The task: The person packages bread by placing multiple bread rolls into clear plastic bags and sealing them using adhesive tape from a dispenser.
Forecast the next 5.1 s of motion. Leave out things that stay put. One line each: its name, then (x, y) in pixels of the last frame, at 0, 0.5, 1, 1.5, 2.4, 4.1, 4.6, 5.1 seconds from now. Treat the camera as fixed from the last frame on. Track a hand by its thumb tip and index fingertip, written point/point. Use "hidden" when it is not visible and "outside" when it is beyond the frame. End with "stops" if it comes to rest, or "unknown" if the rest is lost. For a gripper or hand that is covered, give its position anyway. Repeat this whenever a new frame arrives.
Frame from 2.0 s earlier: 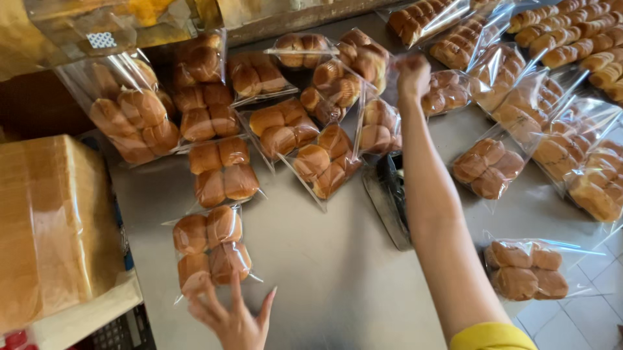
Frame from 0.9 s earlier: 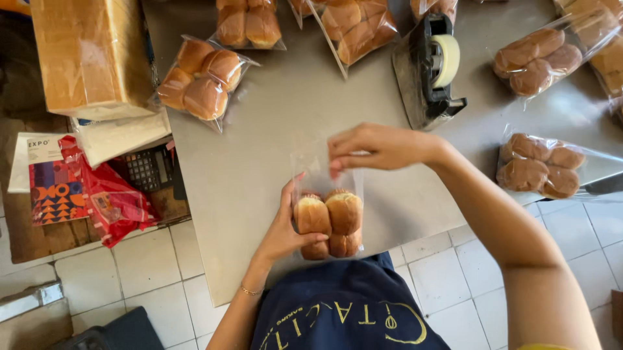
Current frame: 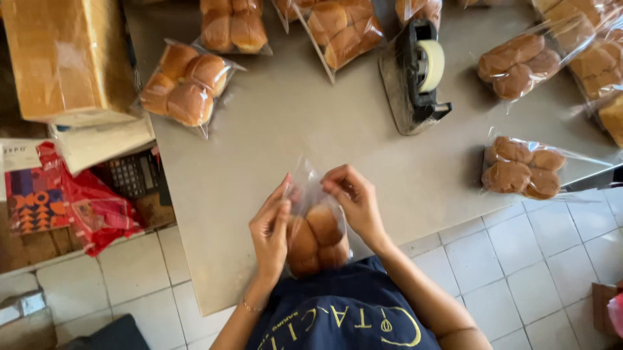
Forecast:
clear bag of golden ridged rolls: (315, 236) (311, 216) (299, 125) (294, 119) (293, 119) (331, 204) (297, 157) (297, 157)
left hand: (288, 209)/(298, 197) (255, 228)/(270, 240) (245, 125)/(260, 137) (271, 179)/(274, 177) (300, 218)/(290, 186) (307, 203)/(294, 175) unknown
right hand: (325, 189)/(325, 186) (369, 189)/(359, 200) (361, 96)/(349, 102) (341, 164)/(329, 162) (338, 150)/(342, 148) (366, 39)/(350, 15) outside outside

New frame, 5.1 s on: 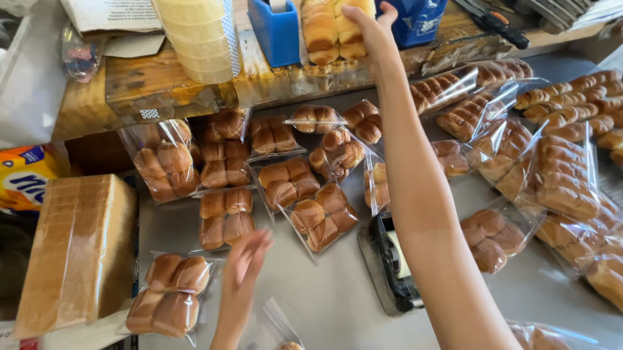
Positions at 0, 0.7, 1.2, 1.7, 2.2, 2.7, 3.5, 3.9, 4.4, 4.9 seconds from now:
clear bag of golden ridged rolls: (284, 340) (284, 340) (284, 340) (284, 340) (284, 340) (284, 340) outside outside outside (276, 341)
unbagged yellow bread roll cluster: (337, 23) outside (620, 308) outside outside hidden hidden hidden hidden hidden
unbagged yellow bread roll cluster: (337, 52) outside (438, 333) (473, 301) outside hidden hidden hidden hidden hidden
left hand: (260, 256)/(261, 237) outside outside/(444, 317) (479, 314)/(473, 292) (595, 278)/(542, 243) outside outside outside outside outside
right hand: (350, 14)/(384, 10) outside/(387, 330) outside (610, 272)/(556, 248) outside outside (286, 335)/(288, 328) outside outside (323, 316)/(316, 319)

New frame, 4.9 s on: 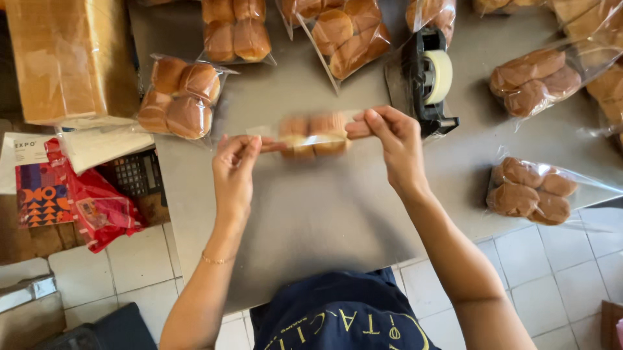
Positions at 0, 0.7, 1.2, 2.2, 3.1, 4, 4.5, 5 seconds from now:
clear bag of golden ridged rolls: (313, 136) (305, 118) (305, 118) (304, 119) (308, 124) (308, 122) (307, 115) (307, 117)
left hand: (261, 143)/(274, 152) (282, 193)/(291, 188) (283, 181)/(273, 188) (318, 206)/(310, 180) (286, 184)/(277, 187) (287, 178)/(281, 178) (285, 161)/(278, 165) (278, 146)/(277, 138)
right hand: (366, 118)/(355, 124) (358, 181)/(350, 178) (347, 169)/(356, 175) (337, 180)/(340, 173) (344, 176)/(350, 178) (342, 171)/(344, 171) (340, 155)/(346, 157) (346, 145)/(348, 133)

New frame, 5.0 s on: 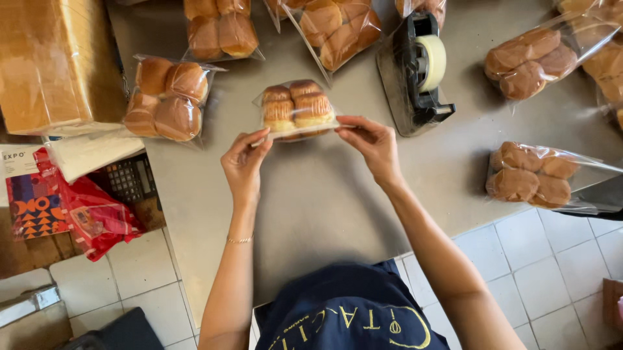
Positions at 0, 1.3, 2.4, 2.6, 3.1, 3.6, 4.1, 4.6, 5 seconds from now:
clear bag of golden ridged rolls: (297, 110) (312, 180) (324, 188) (327, 187) (343, 182) (350, 184) (348, 186) (349, 184) (351, 181)
left hand: (269, 142)/(267, 134) (298, 191)/(289, 199) (323, 205)/(314, 202) (328, 198)/(321, 200) (344, 188)/(339, 193) (360, 194)/(353, 198) (362, 198)/(355, 203) (365, 200)/(356, 203) (353, 194)/(342, 194)
right hand: (340, 137)/(341, 125) (336, 186)/(342, 179) (369, 175)/(373, 154) (454, 112)/(458, 109) (436, 136)/(436, 142) (371, 172)/(386, 152) (360, 176)/(386, 146) (378, 193)/(358, 173) (362, 194)/(366, 181)

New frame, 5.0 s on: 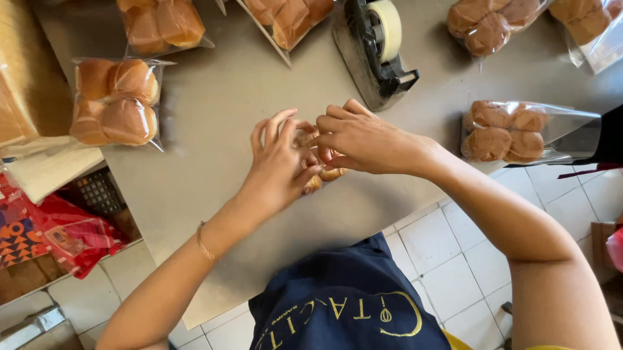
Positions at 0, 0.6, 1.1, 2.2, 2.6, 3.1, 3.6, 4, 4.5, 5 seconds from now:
clear bag of golden ridged rolls: (317, 163) (302, 156) (299, 155) (301, 139) (284, 148) (277, 149) (282, 147) (280, 150) (275, 150) (259, 160)
left hand: (322, 176)/(311, 177) (299, 188)/(282, 188) (287, 188)/(276, 189) (280, 182)/(266, 190) (256, 182)/(243, 195) (257, 187)/(235, 195) (284, 190)/(256, 197) (286, 194)/(258, 203) (273, 194)/(244, 202) (257, 198)/(227, 207)
right hand: (330, 175)/(333, 161) (310, 182)/(323, 172) (301, 180)/(311, 174) (357, 148)/(360, 163) (376, 104)/(383, 106) (413, 101)/(417, 106) (309, 182)/(309, 186) (293, 180)/(314, 191) (298, 180)/(268, 174) (293, 152)/(259, 156)

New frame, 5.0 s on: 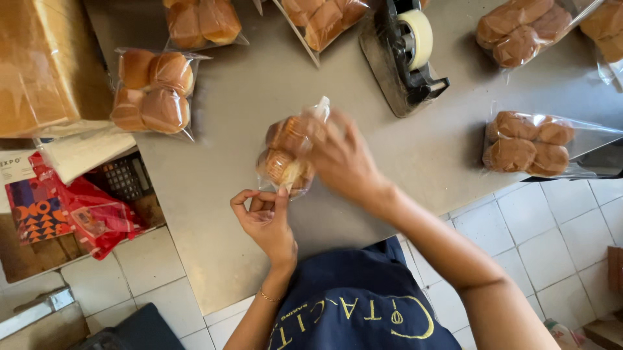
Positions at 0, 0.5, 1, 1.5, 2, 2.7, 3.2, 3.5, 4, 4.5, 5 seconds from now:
clear bag of golden ridged rolls: (288, 156) (304, 153) (347, 150) (367, 173) (380, 171) (380, 167) (379, 169) (375, 172) (369, 172) (366, 172) (370, 167)
left hand: (283, 193)/(254, 199) (299, 166)/(252, 155) (345, 162)/(345, 168) (372, 172)/(368, 180) (404, 166)/(395, 175) (381, 169)/(380, 173) (391, 179)/(385, 182) (386, 178)/(380, 182) (389, 178)/(352, 161) (384, 170)/(335, 135) (384, 161)/(333, 122)
right hand: (322, 150)/(289, 151) (338, 193)/(340, 160) (402, 121)/(417, 97) (437, 104)/(438, 112) (403, 171)/(408, 132) (393, 175)/(393, 171) (399, 179)/(397, 173) (400, 174)/(418, 136) (380, 177)/(381, 130) (395, 166)/(381, 158) (397, 151)/(384, 145)

